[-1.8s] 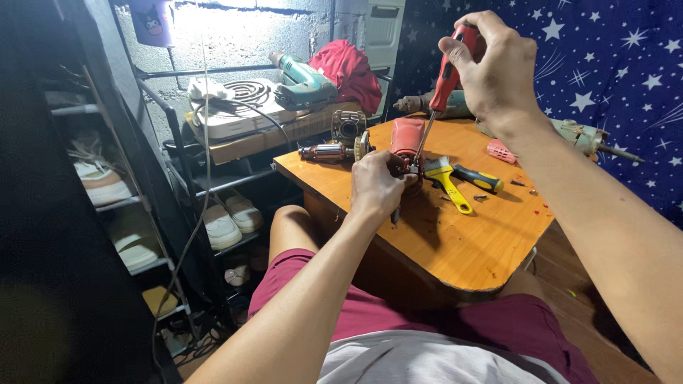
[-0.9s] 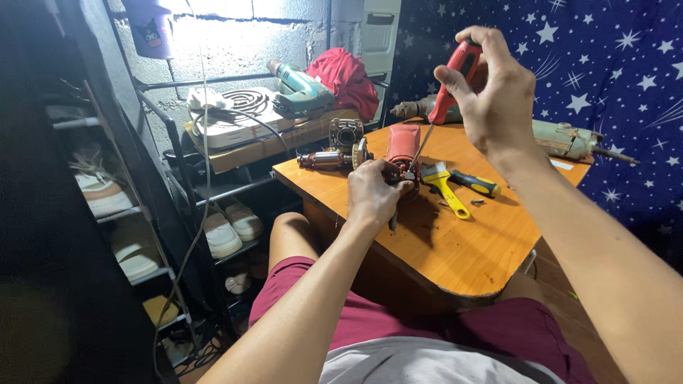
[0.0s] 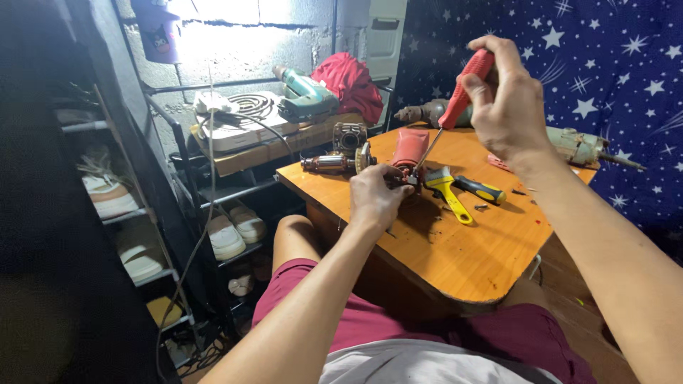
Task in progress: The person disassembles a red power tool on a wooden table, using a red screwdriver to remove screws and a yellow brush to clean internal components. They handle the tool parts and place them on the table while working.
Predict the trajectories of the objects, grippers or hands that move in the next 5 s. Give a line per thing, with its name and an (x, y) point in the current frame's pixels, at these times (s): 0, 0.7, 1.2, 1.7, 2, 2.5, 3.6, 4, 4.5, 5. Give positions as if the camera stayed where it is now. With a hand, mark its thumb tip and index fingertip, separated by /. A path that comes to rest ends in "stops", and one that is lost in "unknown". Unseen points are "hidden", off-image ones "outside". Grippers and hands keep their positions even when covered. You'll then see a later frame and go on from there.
red screwdriver: (456, 108) (457, 101) (446, 96) (438, 96) (439, 97) (457, 98) (456, 99) (452, 100) (448, 100) (446, 99)
left hand: (412, 188)/(400, 173) (411, 188)/(398, 171) (411, 186)/(398, 170) (411, 186)/(398, 171) (411, 186)/(399, 169) (413, 188)/(404, 170) (427, 193)/(402, 175) stops
right hand: (465, 76)/(475, 46) (467, 72)/(475, 32) (454, 68)/(454, 30) (421, 79)/(432, 23) (427, 81)/(443, 33) (453, 73)/(470, 44) (443, 75)/(468, 50) (446, 79)/(464, 52) (449, 59)/(448, 43) (445, 65)/(456, 43)

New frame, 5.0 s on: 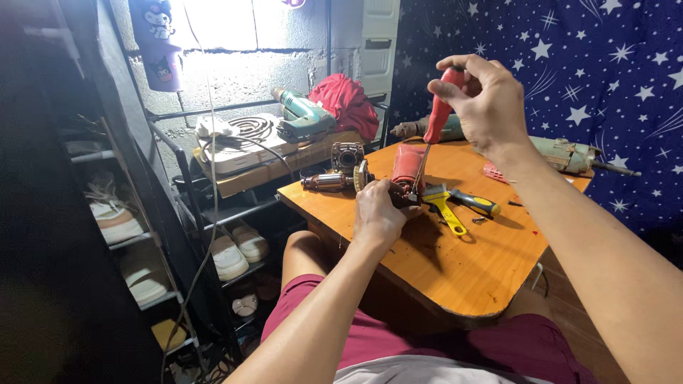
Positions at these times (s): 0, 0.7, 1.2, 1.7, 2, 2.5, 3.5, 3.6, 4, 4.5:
right hand: (434, 90)/(442, 69) (443, 82)/(444, 62) (451, 85)/(451, 61) (436, 92)/(447, 69) (448, 95)/(443, 63) (453, 86)/(453, 66) (449, 96)/(453, 75) (452, 84)/(448, 59) (438, 87)/(437, 60) (446, 91)/(445, 55)

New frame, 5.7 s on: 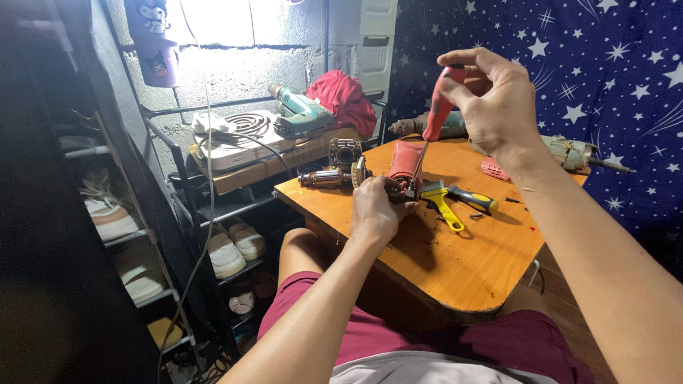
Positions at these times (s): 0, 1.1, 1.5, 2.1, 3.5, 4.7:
right hand: (445, 84)/(444, 63) (445, 86)/(449, 69) (464, 82)/(445, 59) (444, 78)/(439, 60) (448, 94)/(452, 59) (465, 76)/(454, 59)

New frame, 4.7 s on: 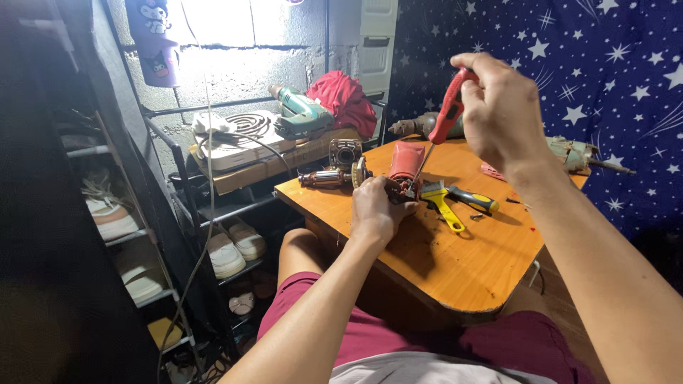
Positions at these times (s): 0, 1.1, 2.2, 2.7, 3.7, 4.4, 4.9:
red screwdriver: (445, 121) (443, 129) (481, 192) (454, 207) hidden hidden hidden
left hand: (415, 205)/(393, 188) (413, 207)/(391, 190) (380, 197)/(383, 186) stops
right hand: (466, 77)/(455, 60) (457, 101)/(463, 83) (482, 199)/(505, 204) (459, 213)/(476, 210) (412, 181)/(418, 180) (414, 195)/(411, 182) (414, 192)/(413, 186)

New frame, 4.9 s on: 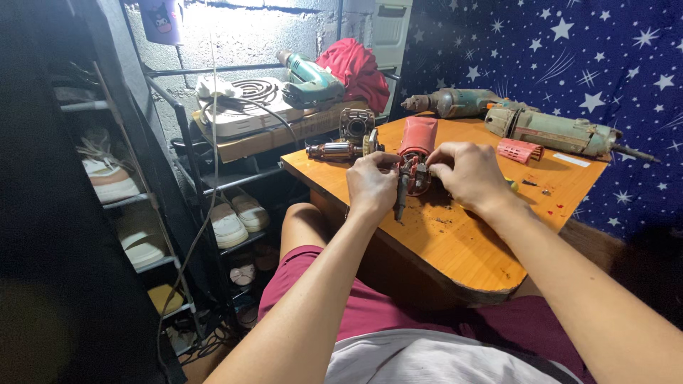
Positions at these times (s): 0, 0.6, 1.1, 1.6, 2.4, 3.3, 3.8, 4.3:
left hand: (395, 167)/(398, 159) (410, 170)/(399, 158) (412, 172)/(399, 158) (412, 172)/(400, 160) (413, 171)/(403, 159) (414, 173)/(401, 160) (416, 171)/(404, 157) (390, 166)/(395, 161)
right hand: (430, 165)/(429, 158) (420, 190)/(426, 162) (417, 186)/(429, 161) (420, 185)/(430, 160) (422, 175)/(429, 166) (436, 157)/(428, 168) (445, 168)/(436, 168) (445, 160)/(435, 165)

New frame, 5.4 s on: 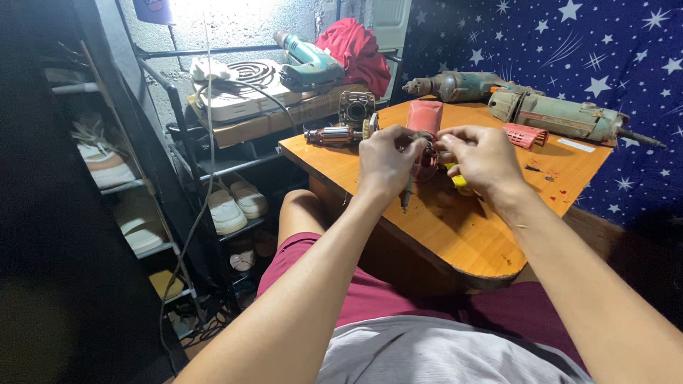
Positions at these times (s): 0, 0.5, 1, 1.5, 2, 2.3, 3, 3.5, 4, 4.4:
yellow brush: (457, 178) (457, 178) (457, 178) (458, 166) (460, 154) (493, 117) (472, 135) (471, 141) (477, 140) (479, 140)
left hand: (423, 141)/(412, 135) (409, 137)/(403, 138) (415, 140)/(406, 139) (413, 140)/(403, 144) (412, 140)/(404, 145) (410, 136)/(405, 137) (406, 131)/(400, 140) (410, 137)/(405, 141) stops
right hand: (445, 137)/(439, 138) (489, 157)/(488, 154) (491, 164)/(499, 168) (453, 183)/(476, 176) (466, 165)/(481, 178) (504, 134)/(505, 143) (498, 131)/(494, 135) (493, 132)/(481, 137) (503, 127)/(488, 138) (502, 128)/(484, 142)

